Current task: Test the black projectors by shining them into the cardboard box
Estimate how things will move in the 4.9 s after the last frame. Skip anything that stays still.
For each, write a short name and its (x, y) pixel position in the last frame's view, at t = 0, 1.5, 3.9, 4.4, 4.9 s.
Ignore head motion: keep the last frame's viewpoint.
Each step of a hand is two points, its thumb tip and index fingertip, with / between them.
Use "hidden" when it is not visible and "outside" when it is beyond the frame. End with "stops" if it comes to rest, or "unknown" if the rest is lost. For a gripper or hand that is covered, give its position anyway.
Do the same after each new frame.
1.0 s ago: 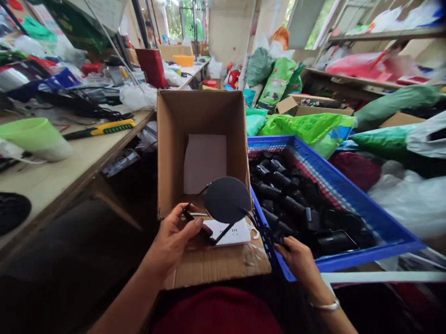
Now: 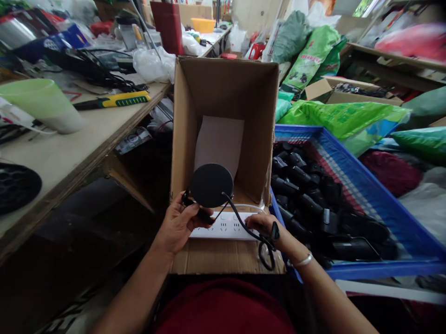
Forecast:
black projector with cord: (211, 186) (210, 187) (269, 241) (274, 241) hidden
left hand: (202, 206)/(198, 196) (193, 194)/(187, 183) (274, 307)/(272, 244) (277, 295)/(270, 260) (265, 227)/(257, 191)
right hand: (250, 225)/(248, 231) (249, 223)/(246, 221) unknown

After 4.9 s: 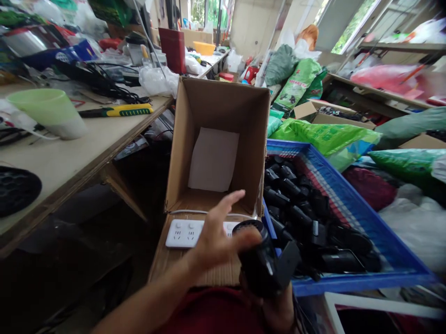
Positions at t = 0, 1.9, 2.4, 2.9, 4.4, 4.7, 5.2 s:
black projector with cord: (338, 261) (338, 261) (338, 261) (322, 257) (272, 265) (257, 264) (259, 244)
left hand: (257, 234)/(250, 200) (284, 291)/(282, 240) (271, 261)/(274, 241) (269, 253)/(271, 238) (266, 275)/(279, 247) (246, 264)/(257, 236) (241, 250)/(247, 238)

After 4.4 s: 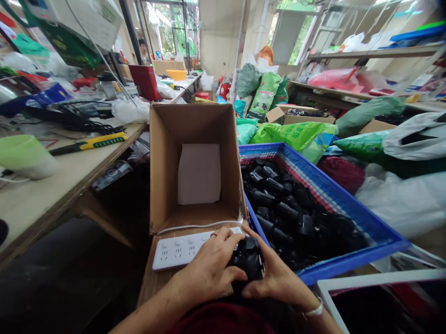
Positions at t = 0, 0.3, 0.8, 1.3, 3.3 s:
black projector with cord: (247, 260) (238, 263) (237, 243) (240, 231) (212, 228)
left hand: (241, 271)/(251, 241) (226, 266)/(234, 236) (222, 253)/(227, 241) (220, 239)/(212, 230) (194, 240)/(189, 225)
right hand: (246, 297)/(244, 226) (236, 289)/(239, 249) (274, 237)/(266, 228) (263, 273)/(260, 266) unknown

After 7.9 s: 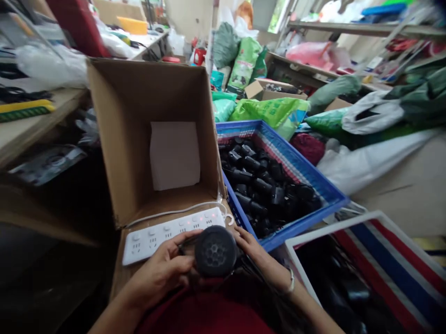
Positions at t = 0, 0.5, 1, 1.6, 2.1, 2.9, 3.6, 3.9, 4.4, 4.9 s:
black projector with cord: (215, 252) (260, 251) (288, 259) (280, 256) (279, 250) stops
small mallet with yellow and black head: hidden hidden (320, 225) (331, 249) (315, 256) (313, 249) (301, 246) (304, 248) (315, 246) (317, 248)
left hand: (196, 262)/(202, 234) (240, 256)/(243, 229) (275, 264)/(273, 241) (274, 259)/(268, 237) (272, 253)/(263, 234) (272, 254)/(265, 235) (271, 254)/(266, 234) (273, 253)/(266, 235) (272, 252)/(262, 234) (269, 252)/(260, 234)
right hand: (241, 265)/(232, 232) (253, 219)/(254, 220) (321, 261)/(316, 243) (341, 285)/(332, 263) (332, 293)/(322, 268) (326, 275)/(314, 263) (312, 267)/(300, 257) (310, 268)/(298, 259) (320, 264)/(304, 254) (317, 267)/(302, 255)

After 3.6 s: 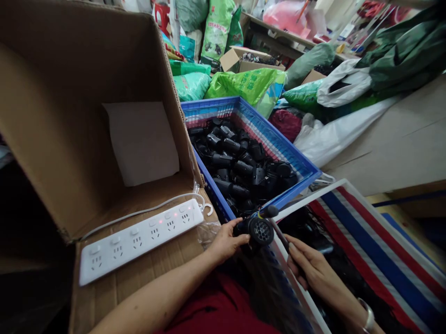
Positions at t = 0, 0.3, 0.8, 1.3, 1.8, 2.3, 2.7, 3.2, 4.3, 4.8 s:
black projector with cord: (259, 232) (259, 232) (258, 233) (257, 232) (256, 232) (241, 224) (231, 215) (241, 230) (288, 300) hidden
small mallet with yellow and black head: (277, 230) (278, 232) (285, 228) (283, 229) (273, 232) (249, 193) (240, 193) stops
left hand: (251, 238)/(246, 218) (252, 238)/(246, 219) (251, 237)/(242, 218) (248, 238)/(240, 219) (249, 240)/(242, 220) (230, 237)/(225, 217) (220, 228)/(219, 214) (239, 283)/(222, 202) outside/(290, 278) (220, 250)/(218, 222)
right hand: (289, 246)/(278, 235) (287, 248)/(276, 237) (295, 243)/(282, 232) (293, 245)/(280, 233) (282, 247)/(268, 236) (246, 195)/(246, 191) (256, 216)/(243, 198) (241, 264)/(240, 217) outside/(276, 258) unknown

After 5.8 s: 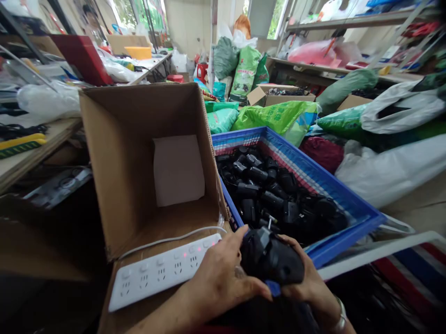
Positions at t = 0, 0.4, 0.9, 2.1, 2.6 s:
black projector with cord: (272, 258) (245, 281) (225, 291) (132, 235) (127, 232)
left hand: (264, 285)/(248, 232) (235, 290)/(233, 261) (210, 284)/(207, 263) (125, 263)/(122, 242) (123, 250)/(122, 230)
right hand: (279, 285)/(277, 237) (247, 280)/(261, 245) (283, 307)/(272, 263) (201, 253)/(202, 257) (206, 256)/(200, 256)

